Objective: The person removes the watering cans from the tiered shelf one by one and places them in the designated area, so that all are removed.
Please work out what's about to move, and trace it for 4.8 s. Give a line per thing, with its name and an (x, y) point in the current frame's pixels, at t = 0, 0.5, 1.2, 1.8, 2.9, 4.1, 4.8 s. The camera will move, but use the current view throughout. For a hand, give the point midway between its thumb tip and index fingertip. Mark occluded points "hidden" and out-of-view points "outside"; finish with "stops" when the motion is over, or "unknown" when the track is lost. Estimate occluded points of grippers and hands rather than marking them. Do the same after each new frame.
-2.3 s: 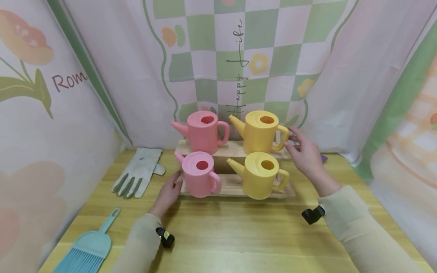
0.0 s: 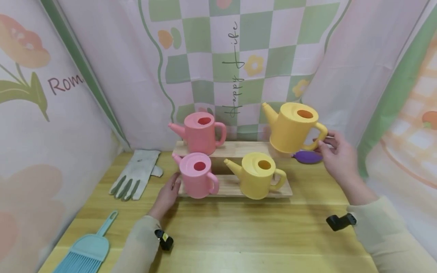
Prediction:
golden yellow watering can: (293, 127) (310, 131) (319, 140) (316, 149) (301, 159) stops
right hand: (329, 136) (344, 142) (354, 153) (348, 162) (330, 169) (339, 159) (310, 141)

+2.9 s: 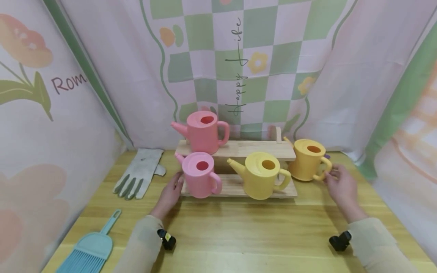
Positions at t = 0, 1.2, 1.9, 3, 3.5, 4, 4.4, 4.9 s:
right hand: (337, 169) (346, 159) (316, 140) (253, 130) (239, 129) stops

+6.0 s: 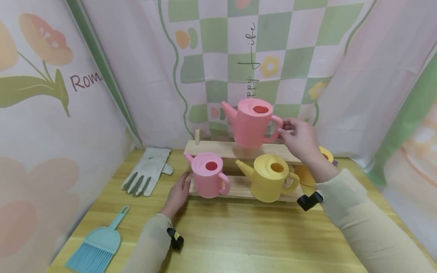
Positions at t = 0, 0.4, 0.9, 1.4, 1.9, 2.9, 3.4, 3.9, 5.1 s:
coral pink watering can: (253, 123) (269, 125) (294, 128) (326, 135) (356, 141) (365, 162) (359, 169) stops
right hand: (287, 127) (306, 131) (331, 135) (365, 143) (395, 156) (397, 177) (390, 183) (387, 187) (361, 164)

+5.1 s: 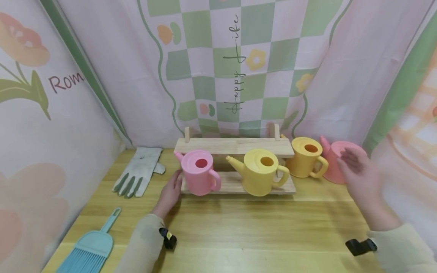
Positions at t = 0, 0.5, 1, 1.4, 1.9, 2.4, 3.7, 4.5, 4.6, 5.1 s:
pale yellow watering can: (259, 172) (259, 172) (259, 172) (259, 172) (260, 172) (268, 171) (308, 173) (340, 180) (344, 182) (356, 189)
right hand: (348, 154) (308, 168) (296, 173) (295, 173) (296, 174) (305, 175) (348, 184) (379, 195) (382, 196) (394, 205)

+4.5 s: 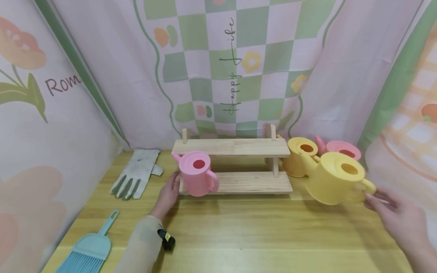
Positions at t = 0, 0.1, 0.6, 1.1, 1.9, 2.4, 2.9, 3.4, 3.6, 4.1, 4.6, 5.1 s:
pale yellow watering can: (335, 178) (338, 180) (349, 186) (355, 190) (357, 195) (361, 197) (355, 197) stops
right hand: (373, 192) (375, 194) (388, 203) (396, 207) (401, 210) (405, 212) (413, 203) (379, 180) (354, 174) (304, 167) (269, 168) (247, 174)

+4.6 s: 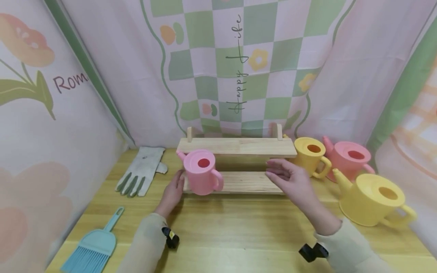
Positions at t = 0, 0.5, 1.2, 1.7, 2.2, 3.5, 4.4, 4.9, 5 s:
light pink watering can: (200, 172) (200, 172) (200, 172) (200, 172) (202, 174) (225, 173) (257, 173) (281, 176) (286, 177)
right hand: (275, 168) (253, 174) (230, 182) (226, 183) (231, 183) (257, 181) (291, 185) (316, 191) (322, 193)

